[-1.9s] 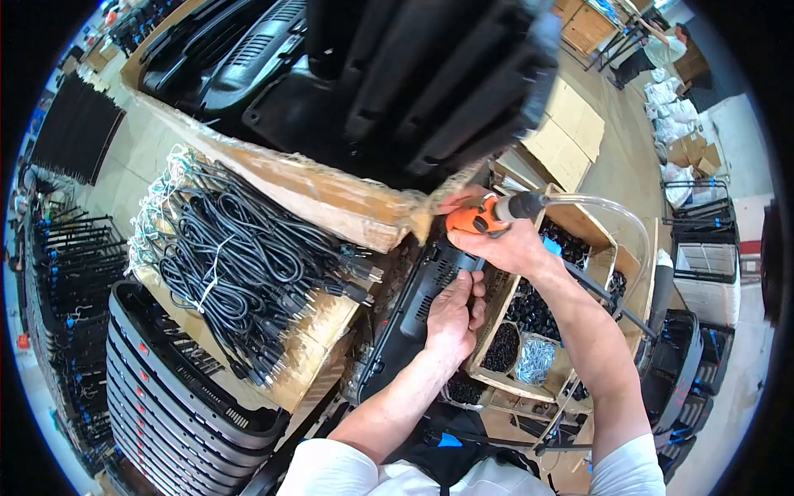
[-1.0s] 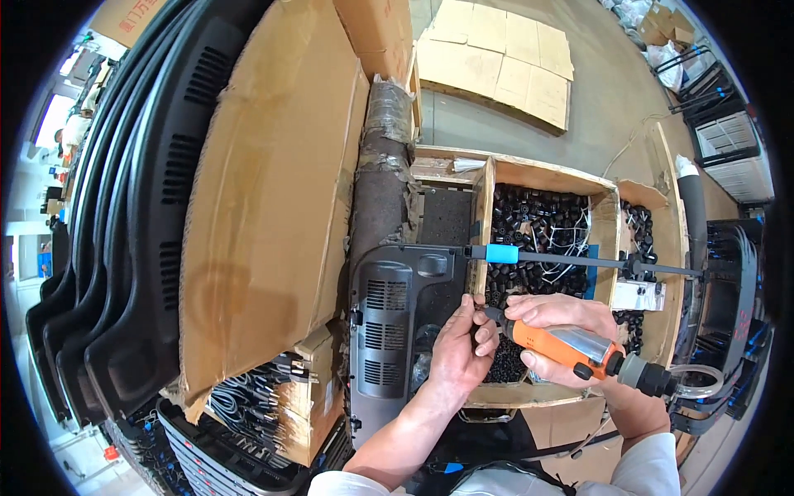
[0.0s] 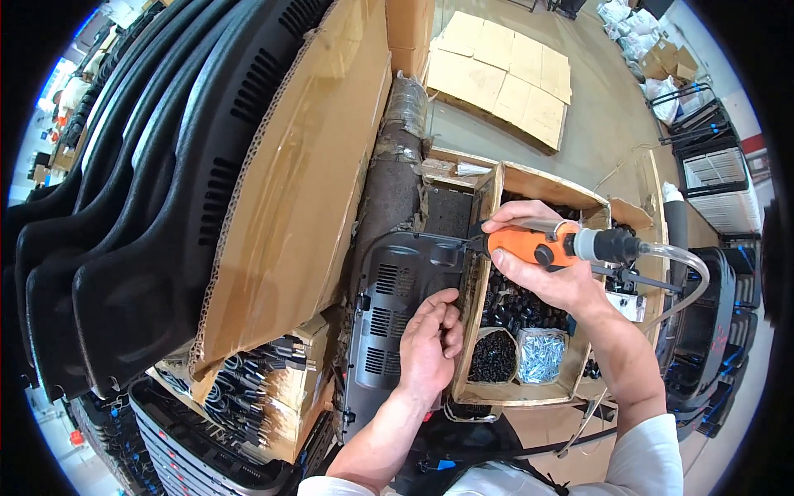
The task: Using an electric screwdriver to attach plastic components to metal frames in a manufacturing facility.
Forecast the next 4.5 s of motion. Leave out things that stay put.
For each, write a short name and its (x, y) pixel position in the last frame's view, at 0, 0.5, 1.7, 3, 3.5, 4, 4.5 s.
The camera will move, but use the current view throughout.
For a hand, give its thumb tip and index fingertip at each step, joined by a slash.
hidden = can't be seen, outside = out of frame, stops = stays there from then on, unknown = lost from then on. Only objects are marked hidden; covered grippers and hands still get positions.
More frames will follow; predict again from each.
orange power screwdriver: (540, 246) (513, 234) (512, 222) (520, 241) (477, 210) (446, 189) (443, 175)
left hand: (442, 305)/(451, 294) (446, 259)/(433, 224) (390, 231)/(404, 229) (426, 246)/(443, 246) (409, 270)/(429, 269) (468, 239)/(442, 175) (466, 221)/(450, 173)
right hand: (497, 257)/(497, 218) (475, 256)/(476, 222) (477, 251)/(473, 218) (470, 266)/(465, 216) (431, 238)/(426, 198) (415, 241)/(422, 206) (412, 229)/(418, 201)

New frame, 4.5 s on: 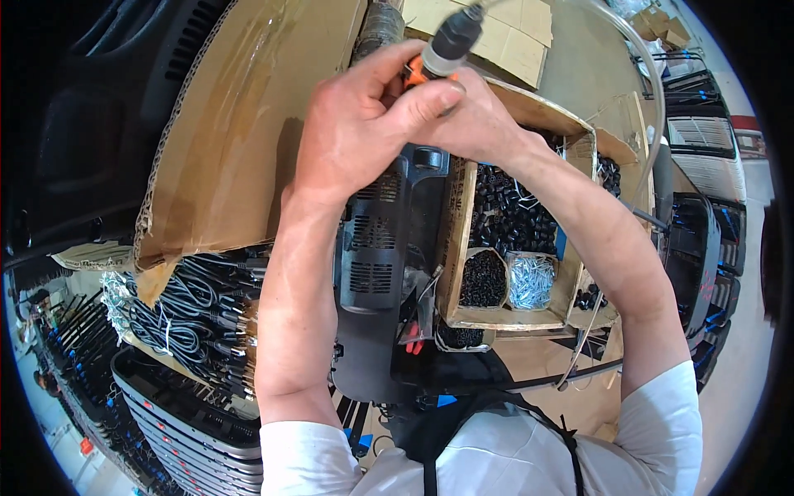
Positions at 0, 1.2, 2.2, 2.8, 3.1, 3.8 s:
orange power screwdriver: (428, 64) (421, 45) (438, 59) (480, 68) (557, 158) (634, 315)
left hand: (457, 98)/(437, 58) (450, 51)/(421, 46) (469, 57)/(430, 58) (344, 162)/(355, 159) (395, 195)/(425, 204) (478, 339)/(472, 335)
right hand: (395, 123)/(400, 100) (396, 103)/(401, 91) (388, 122)/(392, 92) (428, 104)/(416, 68) (505, 177)/(487, 127) (620, 318)/(618, 279)

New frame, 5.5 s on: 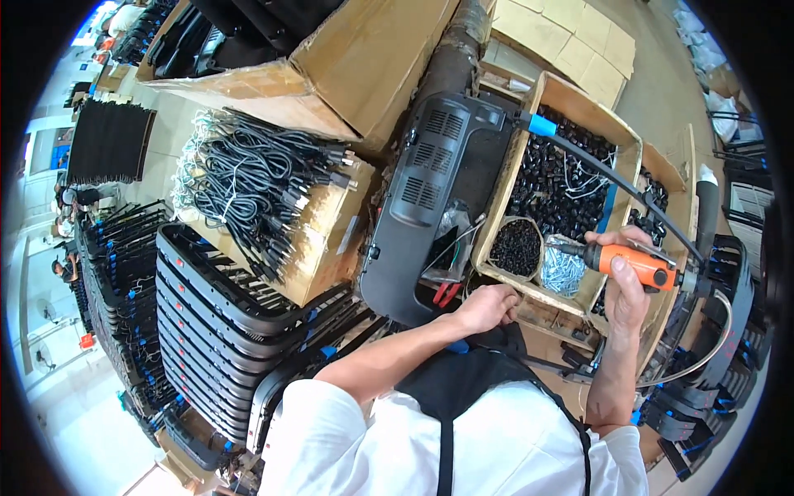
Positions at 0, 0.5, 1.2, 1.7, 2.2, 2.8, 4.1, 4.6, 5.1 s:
orange power screwdriver: (633, 267) (599, 211) (560, 66) (505, 30) (495, 18) (491, 21) (492, 36) (483, 35) (597, 135)
left hand: (514, 300)/(514, 308) (485, 184)/(506, 191) (466, 137)/(490, 143) outside/(477, 4) (530, 36)/(509, 36) (515, 36)/(506, 36) (515, 49)/(504, 47) (509, 57)/(500, 49) (484, 130)/(469, 95)
right hand: (619, 264)/(623, 228) (578, 212)/(582, 174) (530, 70)/(529, 52) (466, 62)/(473, 43) (459, 61)/(467, 43) (457, 71)/(462, 48) (462, 72)/(465, 54) (458, 74)/(460, 54) (564, 138)/(572, 113)

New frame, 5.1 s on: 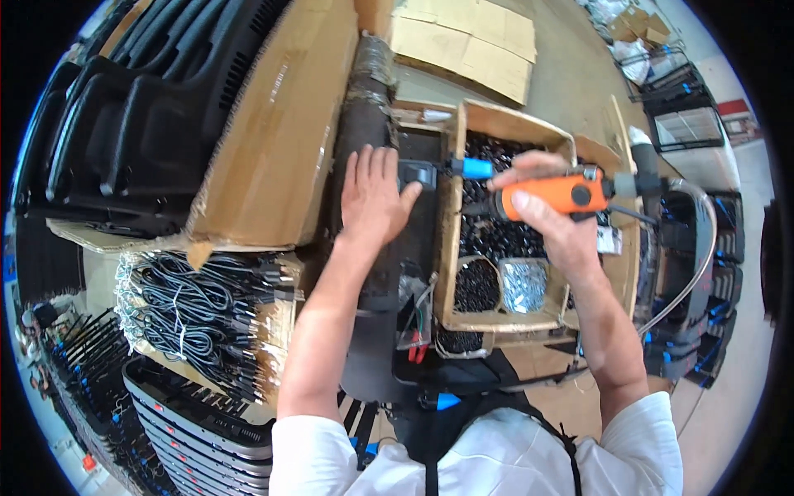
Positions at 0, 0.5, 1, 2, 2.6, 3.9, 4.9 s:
orange power screwdriver: (558, 196) (607, 409) (561, 370) (521, 331) stops
black metal frame with vented plastic console: (382, 279) (382, 279) (382, 279) (382, 279) (382, 284) (297, 271) outside
left hand: (416, 186)/(391, 150) (393, 168)/(377, 143) (412, 305)/(381, 278) (420, 383)/(408, 370) (433, 345)/(442, 348) (421, 409)/(424, 408) outside
right hand: (517, 199)/(518, 162) (605, 404)/(610, 392) (562, 356)/(553, 353) (523, 383)/(518, 384) (597, 239)/(590, 229) (569, 110)/(565, 125) unknown

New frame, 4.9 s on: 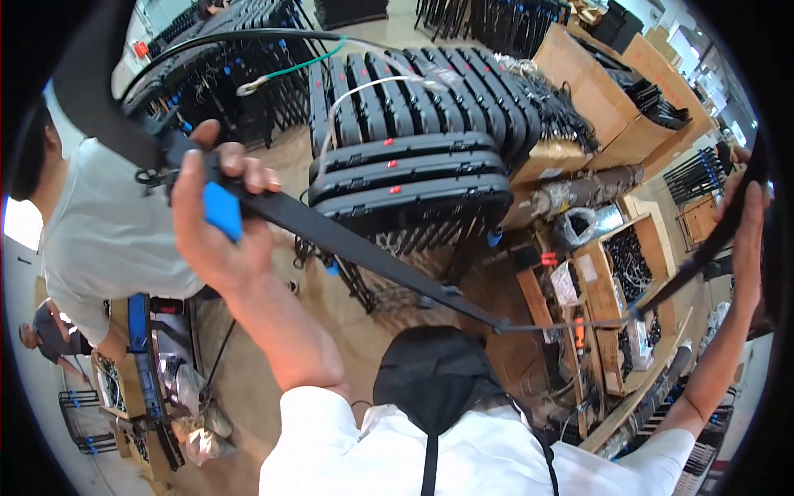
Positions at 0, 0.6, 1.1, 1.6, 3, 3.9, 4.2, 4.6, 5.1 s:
black metal frame with vented plastic console: (223, 174) (422, 231) (421, 276) (413, 272) (412, 238) (413, 242) (411, 242) (408, 240) (407, 235)
left hand: (183, 163)/(215, 124) (309, 289)/(302, 282) (335, 301)/(329, 295) (336, 294)/(331, 290) (339, 282)/(329, 276) (341, 279)/(330, 273) (340, 281)/(330, 279) (339, 281)/(326, 273) (364, 373)/(364, 371)
right hand: (748, 176)/(731, 151) (512, 277)/(512, 269) (491, 293)/(496, 288) (487, 283)/(489, 276) (487, 256)/(489, 248) (488, 260)/(493, 251) (486, 258)/(492, 250) (483, 268)/(498, 248) (495, 387)/(493, 383)

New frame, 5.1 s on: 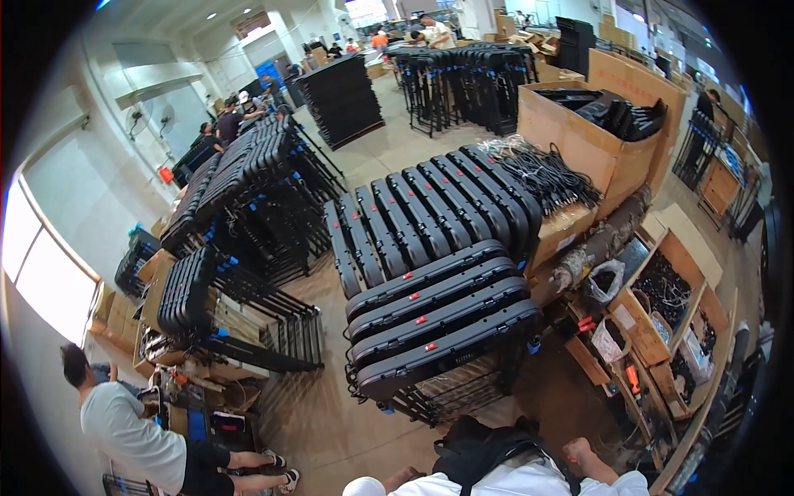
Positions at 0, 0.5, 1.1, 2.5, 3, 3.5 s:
left hand: (429, 470)/(429, 469) (468, 417)/(463, 418) (498, 423)/(496, 420) (635, 422)/(631, 421) unknown

